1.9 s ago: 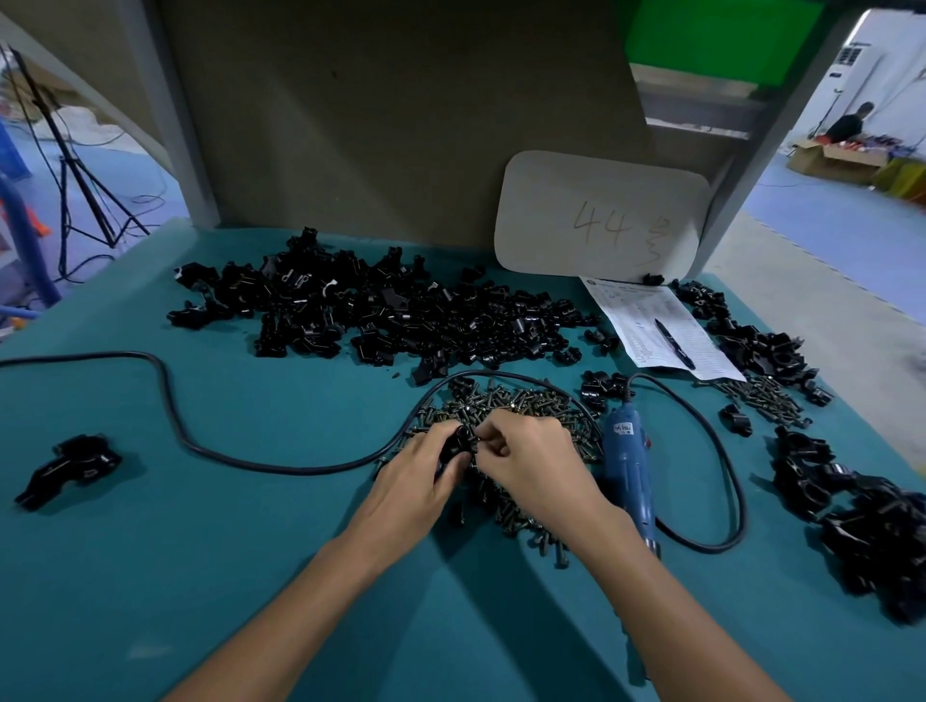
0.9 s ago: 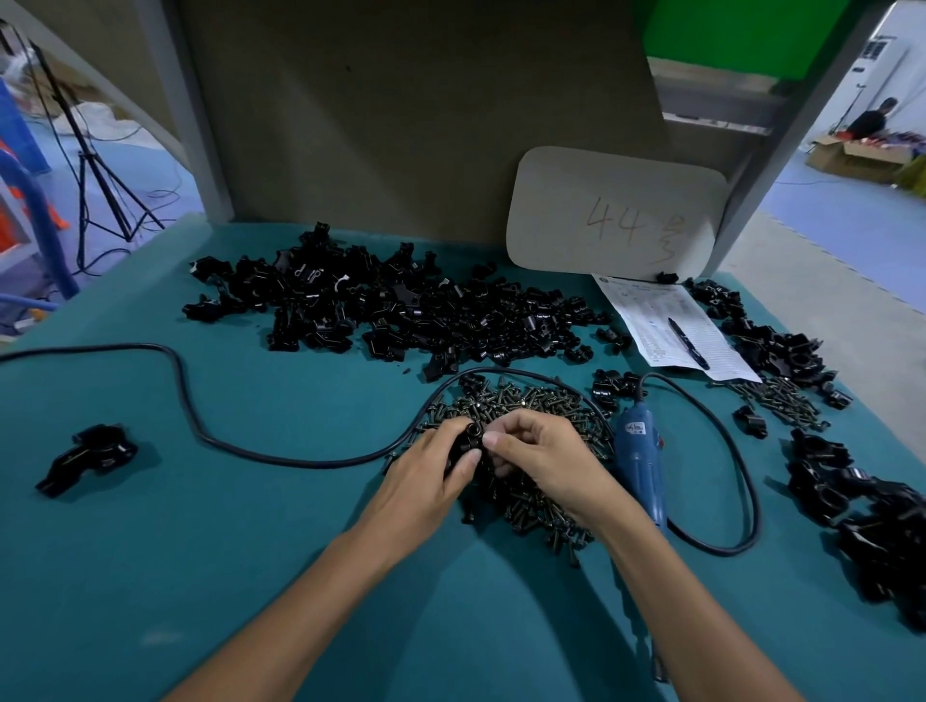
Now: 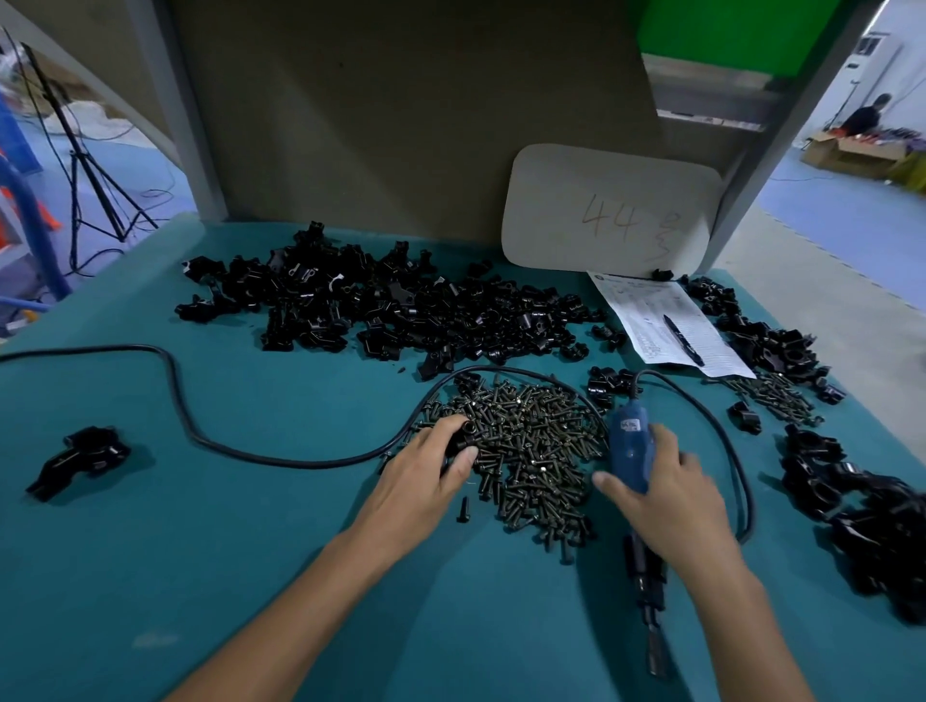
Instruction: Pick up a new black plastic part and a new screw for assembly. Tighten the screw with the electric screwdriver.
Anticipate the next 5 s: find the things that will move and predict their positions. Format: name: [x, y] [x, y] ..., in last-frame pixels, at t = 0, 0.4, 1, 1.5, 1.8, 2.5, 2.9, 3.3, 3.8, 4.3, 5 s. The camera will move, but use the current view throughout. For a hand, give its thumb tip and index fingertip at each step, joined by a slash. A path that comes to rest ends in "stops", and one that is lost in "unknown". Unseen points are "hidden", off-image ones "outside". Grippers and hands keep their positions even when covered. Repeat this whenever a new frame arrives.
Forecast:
blue electric screwdriver: [635, 485] [682, 470] [647, 434] [636, 433] [634, 436] [638, 438] [626, 431] [624, 433] [621, 437] [619, 437] [616, 429]
black plastic bracket: [456, 443] [460, 444] [460, 442] [462, 443] [465, 446] [480, 460] [479, 459] [475, 457] [475, 460] [475, 460] [466, 454]
left hand: [472, 448]/[466, 416] [473, 451]/[465, 418] [474, 449]/[468, 416] [477, 452]/[470, 419] [478, 453]/[473, 420] [488, 469]/[487, 440] [487, 467]/[486, 442] [486, 464]/[484, 437] [486, 466]/[483, 442] [485, 468]/[482, 443] [481, 459]/[475, 430]
right hand: [594, 470]/[649, 430] [675, 427]/[663, 433] [636, 391]/[671, 399] [676, 393]/[647, 401] [664, 397]/[665, 408] [654, 408]/[654, 411] [663, 403]/[637, 402] [661, 406]/[635, 408] [651, 407]/[627, 407] [655, 408]/[631, 408] [656, 403]/[623, 402]

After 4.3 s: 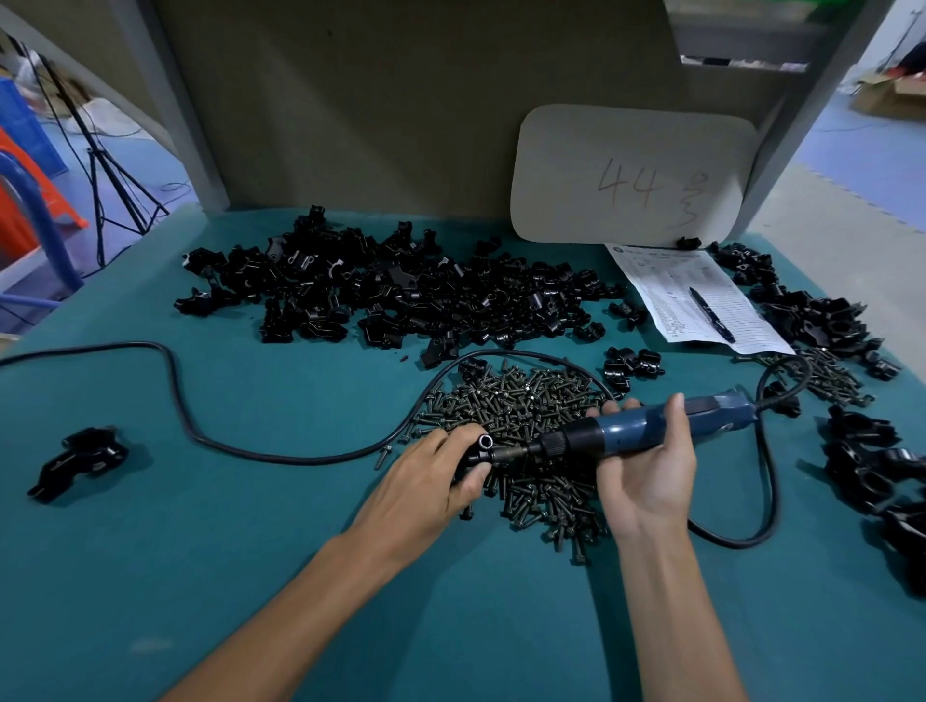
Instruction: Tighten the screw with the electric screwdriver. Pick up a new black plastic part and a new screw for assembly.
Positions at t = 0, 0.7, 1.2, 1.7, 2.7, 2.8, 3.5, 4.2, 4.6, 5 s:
blue electric screwdriver: [631, 430] [625, 422] [738, 421] [690, 494] [686, 518] stops
black plastic bracket: [476, 454] [465, 448] [423, 412] [430, 435] [453, 456] [457, 456] [460, 459] [466, 466] [468, 469] [459, 463]
dark metal screw: hidden hidden hidden hidden [483, 437] [479, 440] [482, 450] [479, 458] [484, 464] [489, 470]
left hand: [486, 463]/[484, 435] [480, 455]/[476, 421] [410, 396]/[427, 398] [428, 398]/[450, 430] [471, 461]/[447, 462] [475, 463]/[449, 465] [480, 467]/[454, 469] [485, 474]/[456, 471] [486, 479]/[460, 471] [479, 471]/[451, 464]
right hand: [675, 394]/[648, 393] [675, 388]/[638, 388] [721, 375]/[753, 367] [650, 491]/[703, 451] [496, 426]/[478, 418] [491, 430]/[472, 423] [493, 443]/[472, 439] [484, 450]/[482, 457] [475, 439]/[472, 438] [643, 473]/[679, 466]

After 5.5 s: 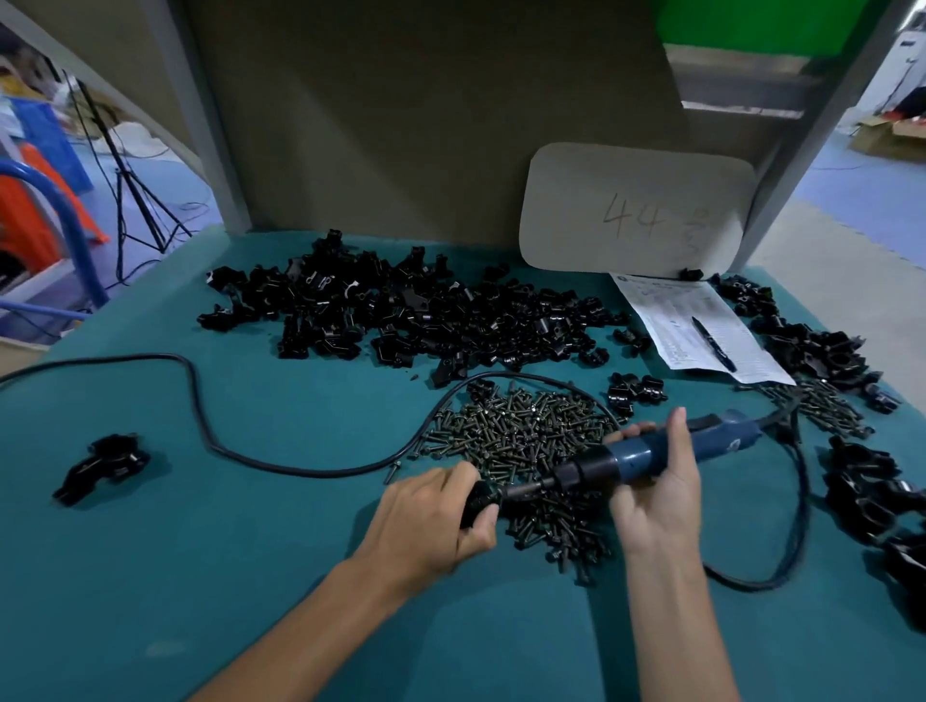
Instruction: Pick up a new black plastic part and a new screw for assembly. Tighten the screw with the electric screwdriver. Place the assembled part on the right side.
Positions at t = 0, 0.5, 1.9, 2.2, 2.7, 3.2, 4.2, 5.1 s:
blue electric screwdriver: [638, 456] [631, 461] [625, 467] [623, 467] [620, 467] [622, 463] [658, 545] [660, 510]
black plastic bracket: [477, 501] [477, 519] [477, 503] [477, 504] [477, 504] [476, 509] [518, 483] outside
dark metal screw: [501, 495] [494, 514] [493, 503] [492, 503] [492, 502] hidden hidden hidden
left hand: [487, 504]/[466, 499] [488, 524]/[464, 518] [489, 504]/[460, 497] [490, 503]/[459, 497] [490, 504]/[460, 498] [493, 510]/[460, 504] [552, 484]/[525, 465] [610, 464]/[617, 451]
right hand: [668, 406]/[659, 413] [673, 411]/[653, 423] [659, 425]/[647, 429] [660, 424]/[645, 430] [658, 426]/[642, 431] [667, 423]/[644, 427] [623, 489]/[672, 477] [925, 510]/[918, 479]

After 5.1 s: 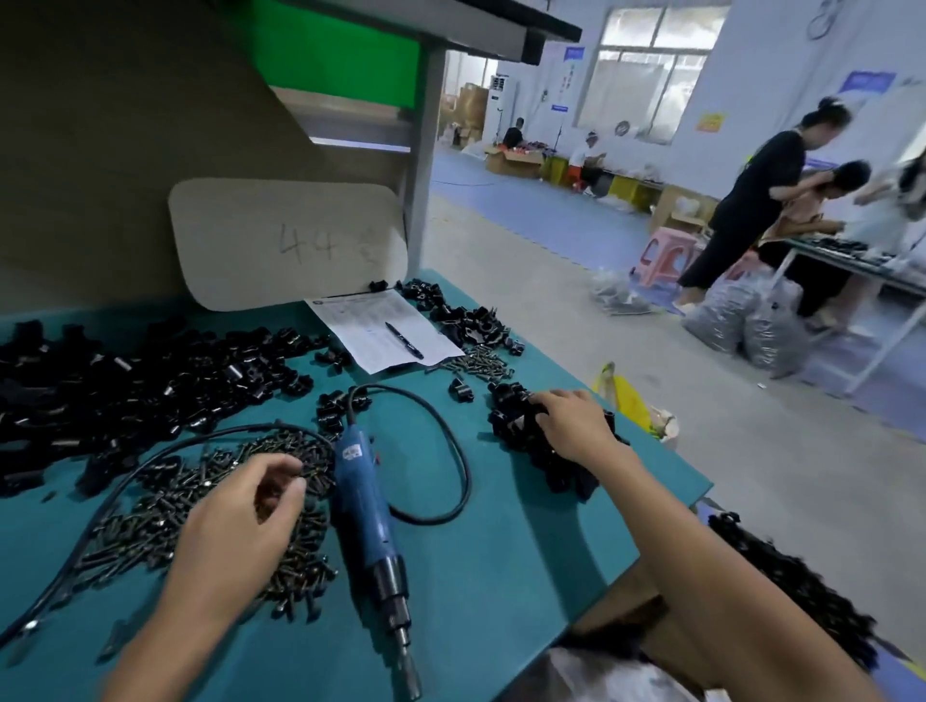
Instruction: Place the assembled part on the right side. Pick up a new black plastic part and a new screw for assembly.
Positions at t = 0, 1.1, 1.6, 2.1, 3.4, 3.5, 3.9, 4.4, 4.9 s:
black plastic bracket: hidden hidden outside outside [67, 523] [78, 522] [86, 524] [111, 507] [115, 499]
small black plastic clamp piece: hidden [256, 372] [231, 473] hidden [168, 485] [172, 484] [130, 497] [141, 472] [128, 479]
left hand: [304, 488]/[306, 473] outside outside outside [120, 524]/[127, 466] [125, 518]/[129, 459] [131, 506]/[141, 447] [137, 502]/[133, 439] [126, 504]/[135, 434]
right hand: [539, 412]/[534, 394] [260, 374]/[255, 368] [223, 465]/[214, 465] [226, 464]/[215, 457] [172, 487]/[153, 464] [173, 481]/[159, 471] [135, 509]/[115, 482] [152, 470]/[145, 478] [137, 477]/[140, 480]

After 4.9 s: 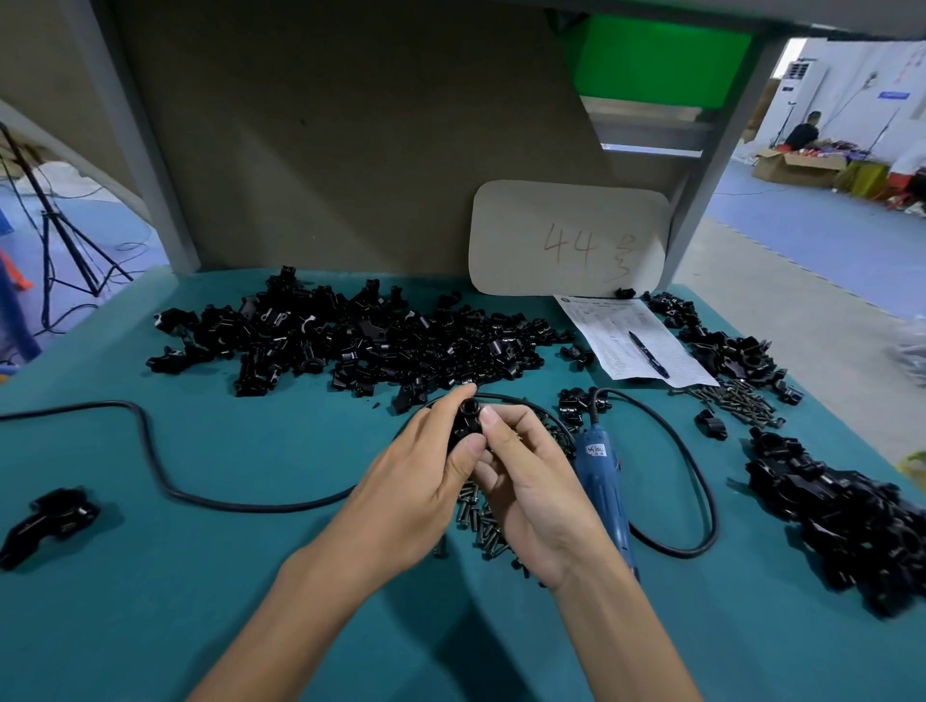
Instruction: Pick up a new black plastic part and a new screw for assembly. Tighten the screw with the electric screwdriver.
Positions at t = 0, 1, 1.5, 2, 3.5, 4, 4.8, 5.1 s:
blue electric screwdriver: [611, 507] [611, 507] [611, 507] [611, 507] [611, 507] [621, 506] [583, 454] [582, 453]
black plastic bracket: [463, 426] [364, 394] [399, 447] [443, 474] [440, 483] [442, 480] [448, 487] [448, 490]
small black plastic clamp piece: [473, 414] [376, 398] [406, 439] hidden hidden hidden hidden hidden
dark metal screw: hidden hidden hidden [462, 463] hidden hidden [464, 485] [465, 488]
left hand: [479, 433]/[478, 381] [372, 401]/[366, 385] [407, 451]/[399, 428] [446, 484]/[440, 449] [446, 489]/[444, 459] [449, 487]/[443, 455] [457, 489]/[451, 464] [459, 492]/[454, 474]
right hand: [482, 415]/[473, 417] [411, 525]/[404, 502] [461, 485]/[447, 470] [473, 460]/[462, 450] [480, 449]/[495, 487] [618, 459]/[610, 462] [619, 431]/[597, 432] [622, 434]/[596, 430]

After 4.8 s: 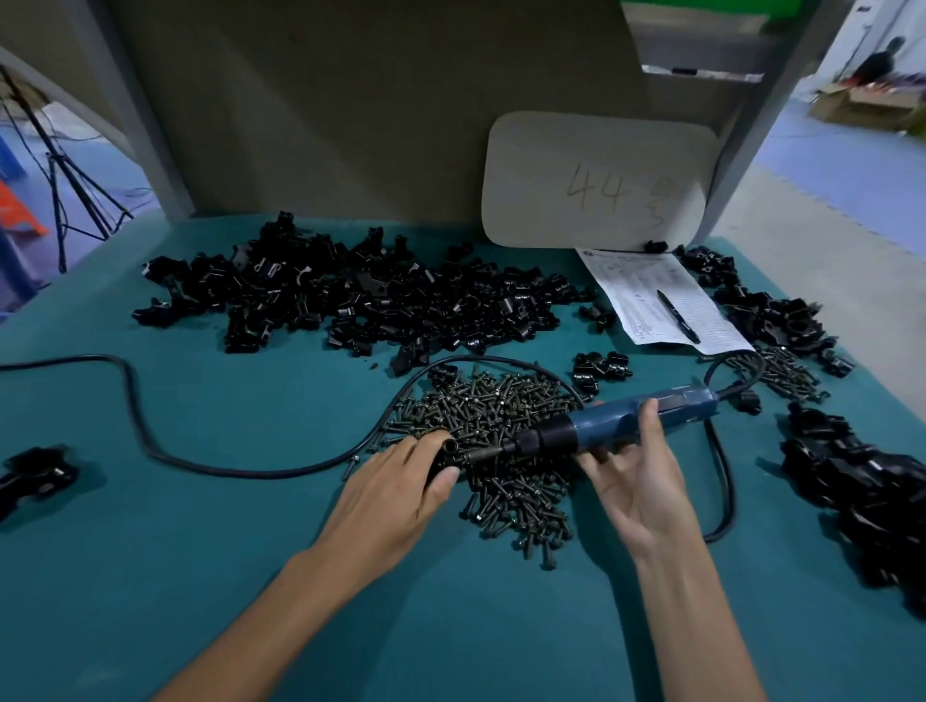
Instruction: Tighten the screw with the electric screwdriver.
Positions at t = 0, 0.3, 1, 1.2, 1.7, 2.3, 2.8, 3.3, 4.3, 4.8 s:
left hand: [453, 463]/[450, 433] [455, 467]/[453, 444] [451, 471]/[449, 447] [451, 471]/[449, 447] [452, 476]/[452, 450] [452, 471]/[449, 449] [452, 472]/[448, 456] [453, 474]/[443, 467] [445, 466]/[430, 479] [423, 453]/[418, 488]
right hand: [639, 405]/[614, 404] [643, 408]/[613, 402] [634, 407]/[599, 411] [616, 412]/[604, 407] [626, 405]/[596, 409] [627, 410]/[593, 415] [627, 409]/[590, 412] [627, 409]/[588, 411] [654, 404]/[594, 399] [645, 408]/[599, 393]

